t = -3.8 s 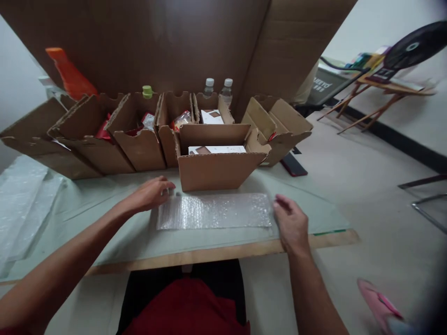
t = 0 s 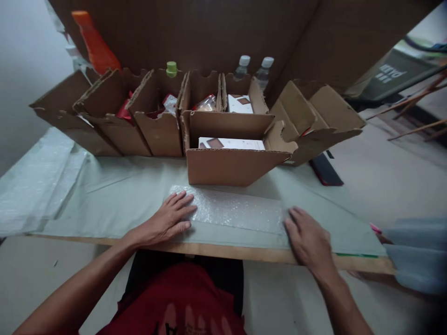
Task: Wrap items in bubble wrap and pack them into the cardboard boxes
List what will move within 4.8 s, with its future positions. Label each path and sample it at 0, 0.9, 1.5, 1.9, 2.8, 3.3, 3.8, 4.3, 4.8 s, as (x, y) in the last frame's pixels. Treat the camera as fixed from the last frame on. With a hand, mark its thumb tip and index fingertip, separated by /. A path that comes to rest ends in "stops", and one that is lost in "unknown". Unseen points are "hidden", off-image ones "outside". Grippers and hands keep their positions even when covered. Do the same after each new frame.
clear bubble wrap sheet: (229, 210) (197, 226) (160, 240) (162, 211) (163, 208) (162, 210) (160, 213) (163, 225) (259, 143)
left hand: (187, 222)/(196, 207) (144, 195)/(153, 172) (152, 223)/(165, 207) (153, 235)/(161, 216) (158, 228)/(164, 218) (154, 223)/(161, 215) (155, 216)/(156, 203) (161, 225)/(164, 218) (190, 162)/(190, 141)
right hand: (285, 218)/(282, 207) (244, 237)/(245, 238) (171, 287)/(168, 279) (184, 243)/(183, 220) (173, 230)/(167, 223) (167, 225)/(166, 216) (165, 226)/(163, 213) (171, 229)/(170, 215) (259, 148)/(252, 141)

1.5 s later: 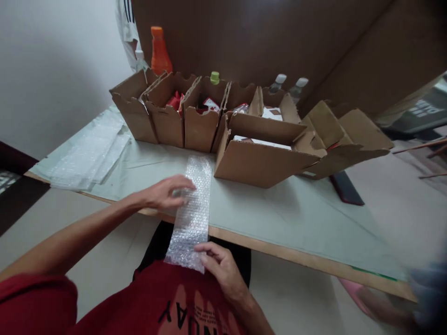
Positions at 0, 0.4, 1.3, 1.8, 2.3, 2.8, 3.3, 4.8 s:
clear bubble wrap sheet: (193, 214) (196, 192) (194, 191) (193, 192) (191, 194) (199, 202) (304, 141) (238, 140)
left hand: (188, 199)/(199, 189) (184, 211)/(190, 197) (186, 208)/(192, 201) (184, 202)/(190, 197) (186, 196)/(187, 186) (197, 201)/(196, 198) (235, 152)/(239, 134) (232, 166)/(225, 134)
right hand: (199, 254)/(193, 250) (214, 220)/(210, 204) (202, 210)/(197, 203) (197, 205)/(195, 199) (194, 207)/(193, 195) (204, 206)/(203, 195) (303, 145)/(295, 141) (273, 126)/(268, 130)

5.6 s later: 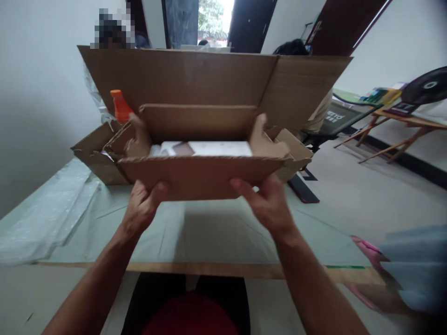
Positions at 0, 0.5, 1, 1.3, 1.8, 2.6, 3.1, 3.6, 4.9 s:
clear bubble wrap sheet: (156, 151) (196, 188) (222, 213) (235, 206) (250, 204) hidden hidden hidden hidden
cardboard bin holding a white carton: (201, 158) (225, 128) (250, 202) (253, 193) (256, 186) (263, 167) (259, 153) stops
cardboard bin holding a white carton: (225, 143) (225, 143) (225, 143) (225, 143) (225, 143) (225, 143) (225, 143) (231, 156) (225, 180)
left hand: (172, 185)/(172, 173) (162, 171)/(161, 141) (228, 241)/(210, 206) (241, 249)/(229, 213) (263, 267)/(260, 224) (274, 222)/(272, 195) (266, 212)/(265, 192) (206, 238)/(212, 230) (196, 204)/(189, 183)

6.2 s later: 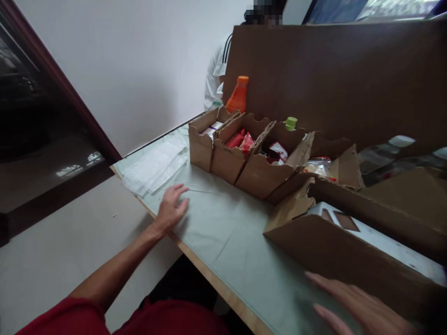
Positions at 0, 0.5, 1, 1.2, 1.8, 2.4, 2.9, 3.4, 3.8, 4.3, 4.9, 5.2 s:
clear bubble wrap sheet: (154, 167) (156, 164) (154, 163) (184, 191) (292, 329) hidden (301, 328) (288, 310) (254, 288) (238, 256) (240, 256) (233, 255)
left hand: (186, 201)/(189, 191) (141, 182)/(143, 181) (142, 176)/(143, 178) (200, 206)/(201, 210) (271, 296)/(328, 297) (248, 253)/(234, 243) (242, 257)/(240, 250) (225, 245)/(217, 237) (231, 203)/(237, 199) (242, 244)/(253, 230) (229, 276)/(241, 255) (221, 285)/(233, 262)

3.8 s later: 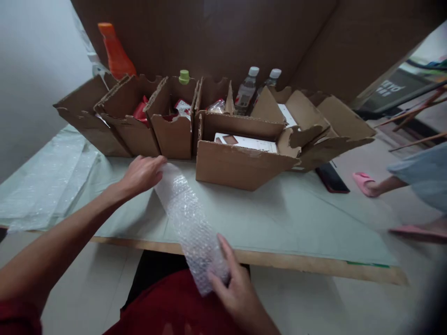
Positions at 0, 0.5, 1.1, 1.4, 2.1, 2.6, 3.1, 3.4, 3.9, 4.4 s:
clear bubble wrap sheet: (190, 226) (176, 211) (178, 211) (175, 214) (172, 218) (174, 202) (172, 200) (175, 205) (179, 209) (179, 209)
left hand: (159, 172)/(165, 166) (183, 200)/(187, 184) (181, 230)/(186, 209) (178, 241)/(182, 218) (155, 254)/(167, 248) (159, 230)/(161, 211) (166, 239)/(170, 230) (166, 230)/(171, 225) (168, 230)/(172, 226) (170, 220)/(175, 212)
right hand: (212, 273)/(215, 235) (224, 221)/(217, 208) (178, 193)/(172, 181) (166, 181)/(170, 168) (197, 258)/(177, 239) (187, 222)/(189, 201) (189, 234)/(181, 231) (187, 226)/(183, 222) (184, 231)/(179, 227) (186, 221)/(182, 214)

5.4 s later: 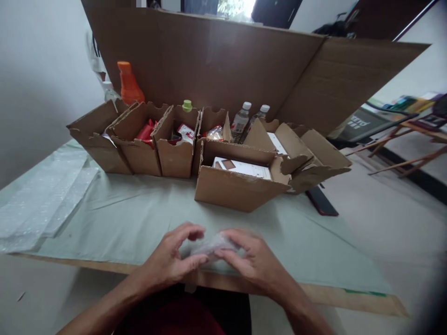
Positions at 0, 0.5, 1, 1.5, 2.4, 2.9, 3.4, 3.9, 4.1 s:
clear bubble wrap sheet: (212, 247) (224, 147) (210, 166) (211, 167) (173, 175) (190, 198) hidden hidden hidden
cardboard bin holding a white carton: (242, 179) (242, 179) (239, 177) (242, 177) (214, 179) (245, 192) (237, 190) (238, 185) (240, 181)
left hand: (203, 250)/(205, 234) (203, 180)/(207, 181) (205, 187)/(200, 165) (207, 186)/(205, 171) (183, 208)/(175, 197) (189, 229)/(185, 209) (228, 264)/(222, 226) (243, 267)/(243, 231) (249, 259)/(249, 223)
right hand: (219, 245)/(219, 245) (230, 145)/(218, 148) (219, 161)/(207, 168) (239, 157)/(229, 153) (251, 217)/(252, 201) (270, 227)/(273, 209) (271, 188)/(272, 172) (268, 184)/(258, 171) (269, 187)/(257, 178)

